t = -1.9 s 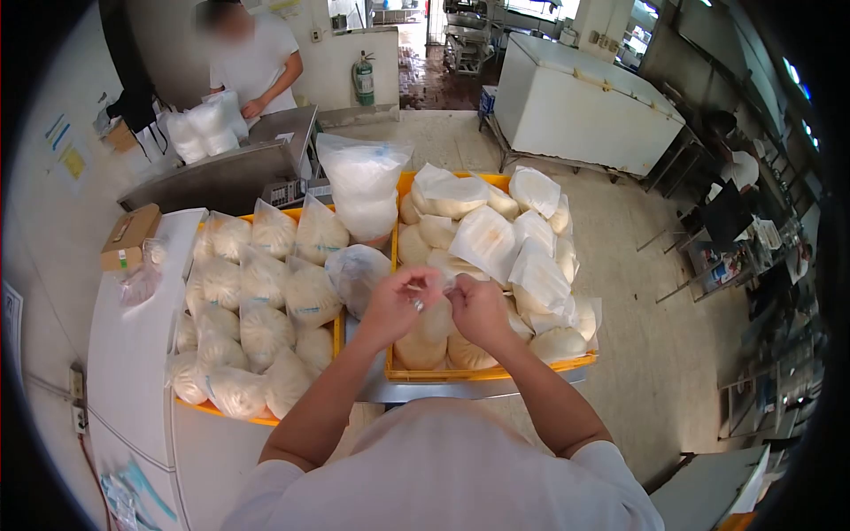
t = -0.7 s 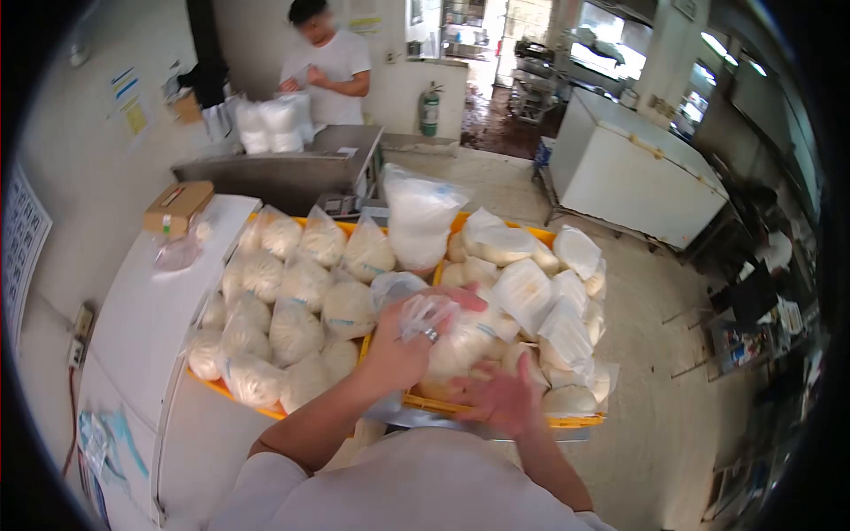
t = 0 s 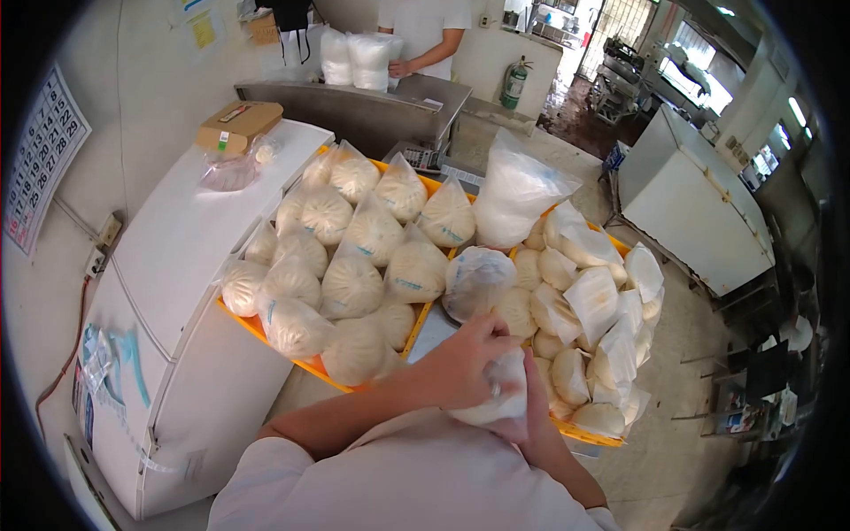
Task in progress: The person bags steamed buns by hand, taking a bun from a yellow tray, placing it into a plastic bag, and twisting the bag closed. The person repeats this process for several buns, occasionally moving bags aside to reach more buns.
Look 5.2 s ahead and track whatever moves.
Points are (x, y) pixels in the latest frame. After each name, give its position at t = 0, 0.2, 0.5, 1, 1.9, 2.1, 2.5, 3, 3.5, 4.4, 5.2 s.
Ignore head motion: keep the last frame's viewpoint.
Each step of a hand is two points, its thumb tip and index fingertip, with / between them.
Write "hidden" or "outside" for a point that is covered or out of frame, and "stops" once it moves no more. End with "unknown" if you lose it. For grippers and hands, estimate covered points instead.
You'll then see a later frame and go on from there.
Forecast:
steamed bun in plastic bag: (489, 396) (454, 335) (371, 244) (409, 204) stops
steamed bun with paper liner: (614, 358) (614, 358) (614, 358) (614, 358) (614, 358) (614, 358) (614, 358) (612, 349) (635, 354) (567, 384) (578, 365)
clear plastic bag: hidden hidden hidden hidden (492, 272) (487, 274) (576, 319) (567, 364) (556, 340) (600, 374) (612, 366)
left hand: (498, 385)/(517, 343) (444, 372)/(452, 308) (345, 223)/(368, 226) (408, 181)/(411, 187) (465, 290)/(468, 284) (479, 321)/(482, 318) (533, 310)/(557, 330) (538, 335)/(547, 334) (519, 310)/(528, 312) (587, 345)/(589, 347) (587, 402)/(590, 402)
right hand: (531, 350)/(485, 346) (501, 310)/(445, 319) (456, 260)/(428, 266) (495, 303)/(486, 296) (522, 258)/(526, 257) (517, 249)/(522, 250) (632, 292)/(624, 296) (613, 375)/(643, 358) (670, 361)/(661, 352) (631, 387)/(611, 369) (593, 390)/(610, 376)

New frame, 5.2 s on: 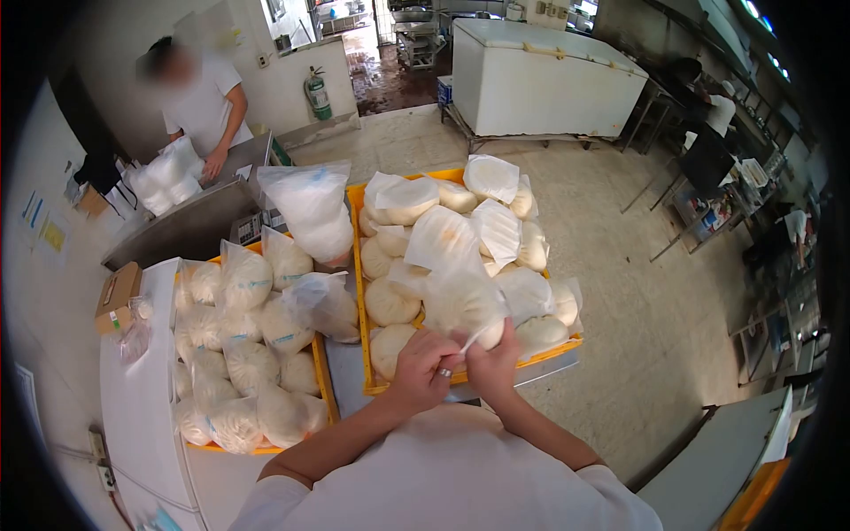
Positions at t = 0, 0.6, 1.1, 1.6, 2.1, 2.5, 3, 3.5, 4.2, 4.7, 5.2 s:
steamed bun with paper liner: (466, 308) (442, 313) (433, 306) (410, 324) (427, 350) (443, 372) (347, 337) (328, 380) (191, 291) (202, 288) (201, 289)
clear plastic bag: (464, 300) (438, 312) (432, 310) (404, 321) (385, 341) (427, 361) (332, 334) (323, 376) (191, 285) (204, 285) (201, 285)
clear plastic bag: hidden hidden hidden hidden hidden hidden hidden hidden hidden (294, 306) (283, 290)
left hand: (455, 352)/(456, 351) (436, 360)/(438, 353) (429, 345)/(428, 342) (377, 302)/(376, 307) (415, 345)/(411, 326) (370, 335)/(382, 319) (292, 350)/(293, 322) (261, 371)/(255, 357) (173, 295)/(180, 291) (188, 277)/(182, 269) (281, 327)/(280, 316)
right hand: (464, 333)/(479, 306) (449, 317)/(452, 313) (436, 318)/(440, 310) (423, 326)/(425, 305) (360, 344)/(362, 336) (415, 329)/(384, 326) (386, 322)/(342, 356) (302, 344)/(268, 365) (203, 288)/(216, 282) (311, 289)/(309, 276) (286, 255)/(289, 258)

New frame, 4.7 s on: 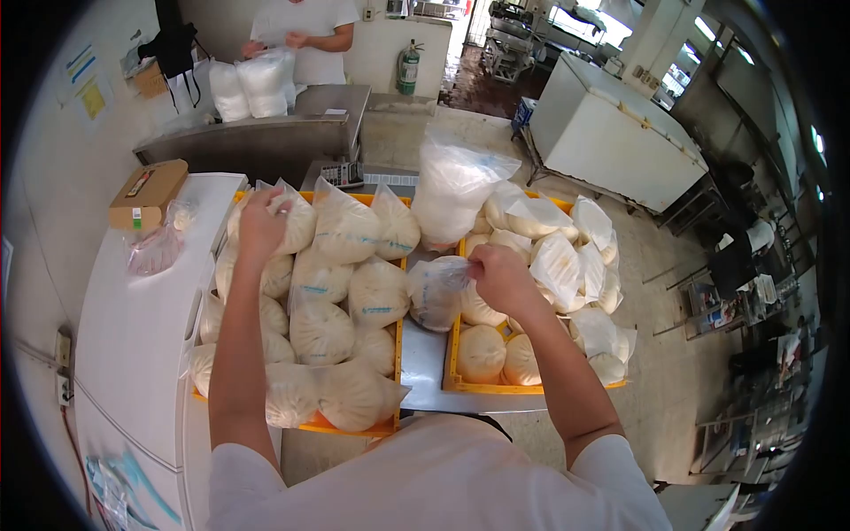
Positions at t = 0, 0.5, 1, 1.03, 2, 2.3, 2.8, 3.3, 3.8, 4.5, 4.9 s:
steamed bun with paper liner: (556, 269) (556, 269) (556, 269) (556, 269) (556, 269) (556, 269) (559, 269) (542, 269) (606, 337) (611, 365) (605, 372)
clear plastic bag: (441, 285) (477, 272) (454, 287) (453, 287) (546, 298) (567, 343) (542, 348) (528, 372) (508, 354) (601, 350) (606, 349)
left hand: (287, 204)/(281, 191) (435, 306)/(431, 292) (420, 315)/(428, 315) (419, 315)/(426, 316) (510, 324)/(515, 323) (553, 341)/(558, 341) (505, 325)/(507, 334) (492, 349)/(494, 351) (519, 309)/(516, 313) (583, 320)/(584, 327) (599, 371)/(597, 371)
right hand: (472, 275)/(471, 260) (497, 238)/(495, 241) (494, 262)/(494, 257) (493, 260)/(493, 256) (605, 248)/(598, 252) (594, 319)/(593, 322) (580, 272)/(583, 282) (556, 265)/(570, 263) (655, 331)/(607, 317) (644, 357)/(613, 338) (619, 359)/(604, 350)

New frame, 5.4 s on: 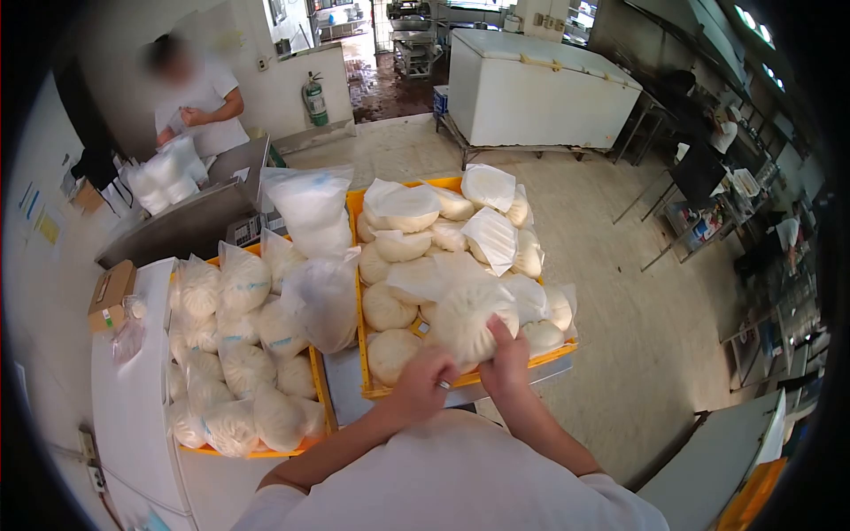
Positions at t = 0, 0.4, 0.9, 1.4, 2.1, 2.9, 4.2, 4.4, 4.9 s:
steamed bun with paper liner: (471, 319) (439, 330) (395, 348) (424, 381) (413, 375) (411, 391) (209, 363) (172, 338) (174, 292)
clear plastic bag: (465, 309) (440, 327) (396, 343) (415, 373) (398, 358) (405, 376) (210, 357) (171, 334) (173, 289)
left hand: (452, 369)/(447, 369) (436, 345)/(437, 349) (389, 307)/(391, 310) (399, 348)/(404, 336) (368, 328)/(376, 345) (381, 346)/(377, 337) (189, 369)/(202, 355) (156, 338)/(162, 339) (165, 293)/(159, 295)
right hand: (495, 316)/(488, 307) (439, 327)/(434, 319) (410, 328)/(403, 301) (391, 336)/(396, 323) (427, 311)/(417, 312) (409, 333)/(356, 369) (224, 406)/(188, 373) (253, 379)/(232, 346) (305, 378)/(296, 349)

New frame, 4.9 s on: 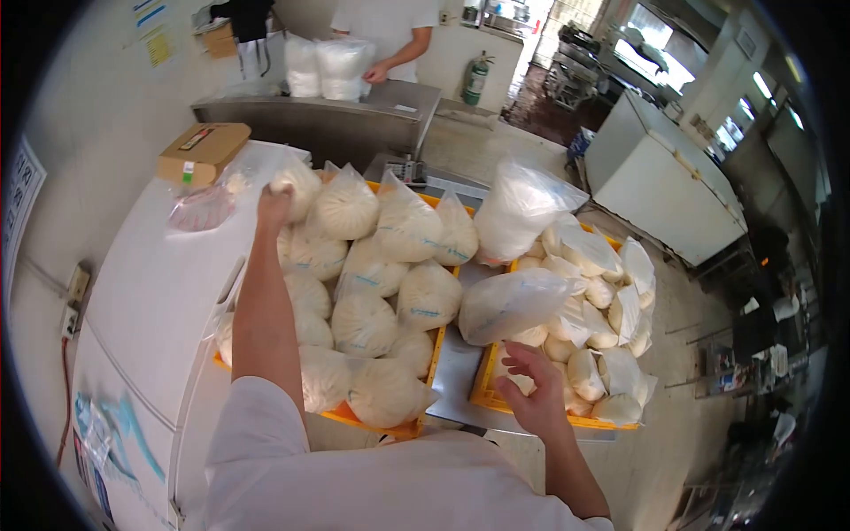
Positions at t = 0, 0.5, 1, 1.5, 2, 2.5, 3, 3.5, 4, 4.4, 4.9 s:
steamed bun with paper liner: (626, 313) (626, 313) (626, 313) (626, 313) (626, 313) (626, 313) (626, 313) (626, 313) (626, 313) (628, 302) (655, 302)
clear plastic bag: hidden (511, 314) (543, 300) (544, 301) (615, 310) (636, 382) (612, 363) (619, 389) (570, 372) (571, 379) (584, 355)
left hand: (289, 184)/(275, 182) (298, 203)/(275, 182) (475, 315)/(474, 297) (488, 331)/(488, 327) (458, 319)/(460, 323) (552, 394)/(551, 387) (578, 361)/(576, 357) (593, 390)/(589, 385) (536, 347)/(543, 348) (543, 350)/(550, 355) (557, 318)/(559, 323)
right hand: (501, 380)/(509, 350) (537, 296)/(537, 272) (604, 254)/(602, 253) (598, 256)/(594, 254) (681, 257)/(670, 262) (653, 345)/(648, 352) (651, 366)/(649, 363) (602, 387)/(599, 388) (631, 368)/(629, 368) (619, 317)/(641, 298) (678, 310)/(670, 298)

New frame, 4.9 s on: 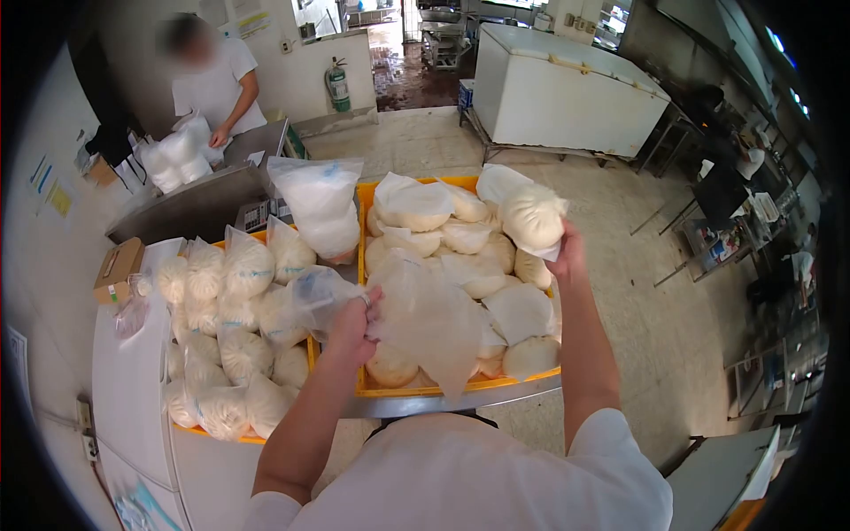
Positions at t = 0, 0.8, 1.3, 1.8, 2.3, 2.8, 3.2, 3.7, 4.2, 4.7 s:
steamed bun with paper liner: (534, 219) (494, 334) (488, 343) (466, 320) (418, 350) (429, 371) (438, 389) (359, 377) (293, 395) (212, 370)
clear plastic bag: (425, 319) (495, 303) (494, 313) (467, 313) (415, 345) (390, 334) (417, 376) (330, 372) (264, 391) (201, 374)
left hand: (372, 293)/(380, 296) (466, 300)/(474, 294) (451, 340)/(447, 344) (477, 359)/(473, 359) (412, 323)/(413, 310) (427, 365)/(425, 337) (393, 340)/(410, 355) (331, 359)/(337, 364) (220, 359)/(233, 346) (221, 401)/(192, 364)
right hand: (559, 216)/(545, 207) (518, 321)/(507, 307) (508, 336)/(505, 323) (480, 328)/(481, 319) (427, 373)/(442, 341) (379, 361)/(393, 362) (467, 317)/(447, 319) (515, 313)/(466, 321) (347, 400)/(312, 341) (200, 353)/(200, 371)

